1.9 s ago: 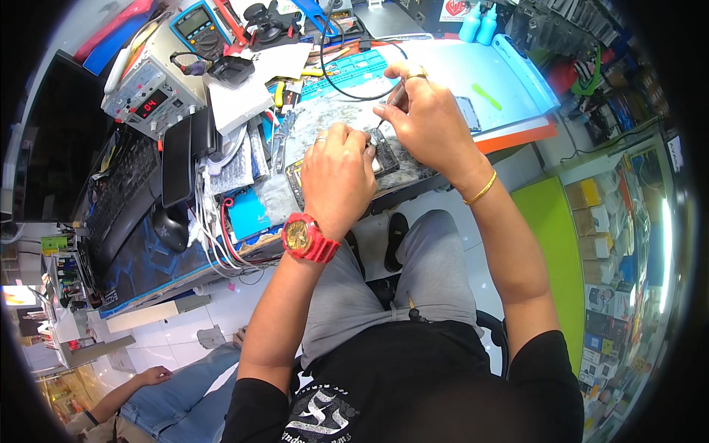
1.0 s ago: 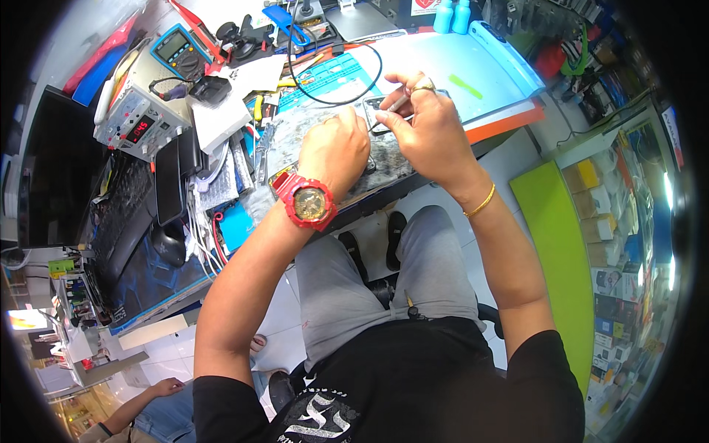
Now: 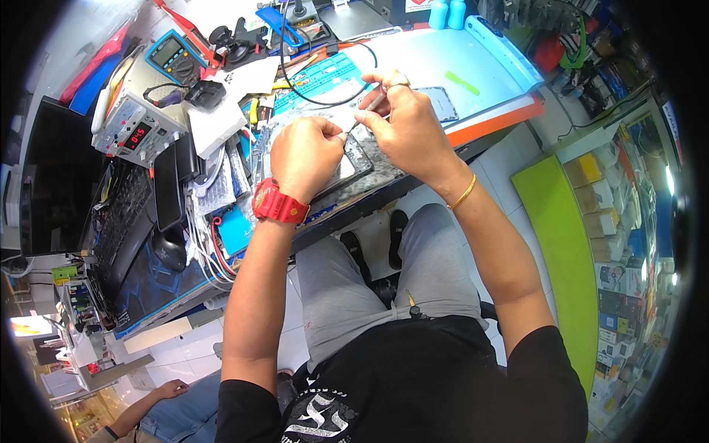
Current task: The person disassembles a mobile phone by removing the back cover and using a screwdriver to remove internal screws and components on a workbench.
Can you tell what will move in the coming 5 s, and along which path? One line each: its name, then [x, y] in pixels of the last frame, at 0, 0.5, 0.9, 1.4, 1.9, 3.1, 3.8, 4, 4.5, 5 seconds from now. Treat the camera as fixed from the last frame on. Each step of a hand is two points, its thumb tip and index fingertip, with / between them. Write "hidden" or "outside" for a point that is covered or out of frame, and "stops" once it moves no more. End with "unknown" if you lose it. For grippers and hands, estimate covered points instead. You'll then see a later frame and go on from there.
slim silver precision screwdriver: [372, 105] [363, 95] [373, 102] [374, 100] [377, 102] [330, 118] [336, 108] [332, 110] [336, 109] [336, 105]
left hand: [341, 139]/[336, 139] [342, 138]/[333, 136] [342, 138]/[334, 136] [340, 139]/[335, 135] [329, 135]/[324, 129] [344, 162]/[328, 144] stops
right hand: [361, 113]/[364, 83] [349, 98]/[355, 79] [359, 102]/[366, 81] [360, 107]/[367, 77] [363, 108]/[370, 77] [325, 123]/[321, 100] [346, 107]/[327, 83] [331, 117]/[320, 99] [331, 112]/[332, 97] [331, 117]/[324, 91]

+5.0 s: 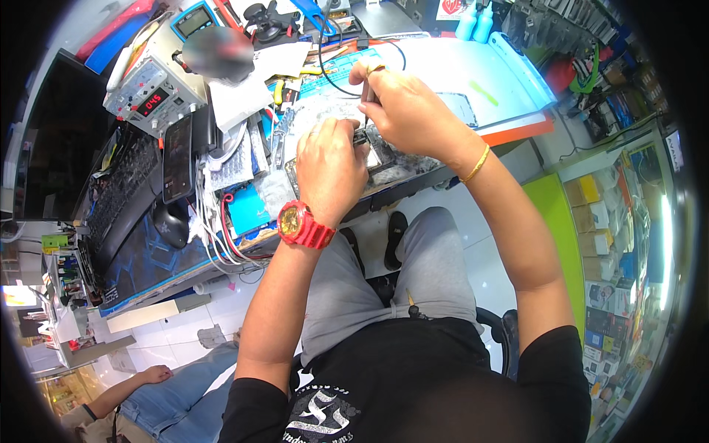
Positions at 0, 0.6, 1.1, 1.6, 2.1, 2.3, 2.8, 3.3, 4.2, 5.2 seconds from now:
slim silver precision screwdriver: [367, 95] [371, 93] [374, 95] [376, 95] [382, 96] [381, 96] [378, 100] [387, 98] [398, 97] [478, 78]
left hand: [364, 149]/[356, 130] [366, 148]/[358, 129] [361, 137]/[353, 126] [353, 133]/[355, 133] [357, 133]/[351, 130] [356, 132]/[350, 129] [356, 133]/[351, 130] [356, 133]/[352, 129] [358, 133]/[352, 129] [351, 133]/[354, 128]
right hand: [361, 106]/[356, 81] [362, 103]/[371, 82] [368, 101]/[369, 74] [368, 104]/[368, 80] [370, 103]/[371, 79] [370, 101]/[373, 76] [367, 107]/[368, 84] [376, 104]/[385, 87] [383, 108]/[392, 88] [459, 75]/[473, 66]

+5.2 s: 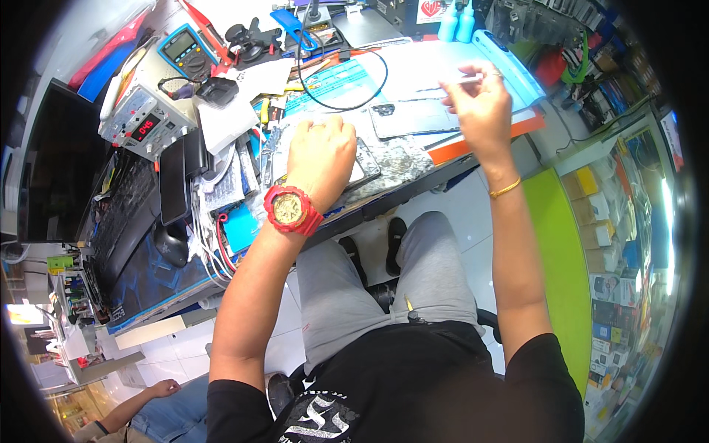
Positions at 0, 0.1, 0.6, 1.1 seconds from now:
slim silver precision screwdriver: [460, 81] [485, 79] [481, 85] [485, 94]
left hand: [338, 147]/[341, 141] [338, 148]/[341, 140] [319, 131]/[316, 133] [334, 191]/[325, 177]
right hand: [442, 80]/[456, 69] [474, 75]/[480, 73] [486, 92]/[488, 83] [359, 202]/[351, 170]

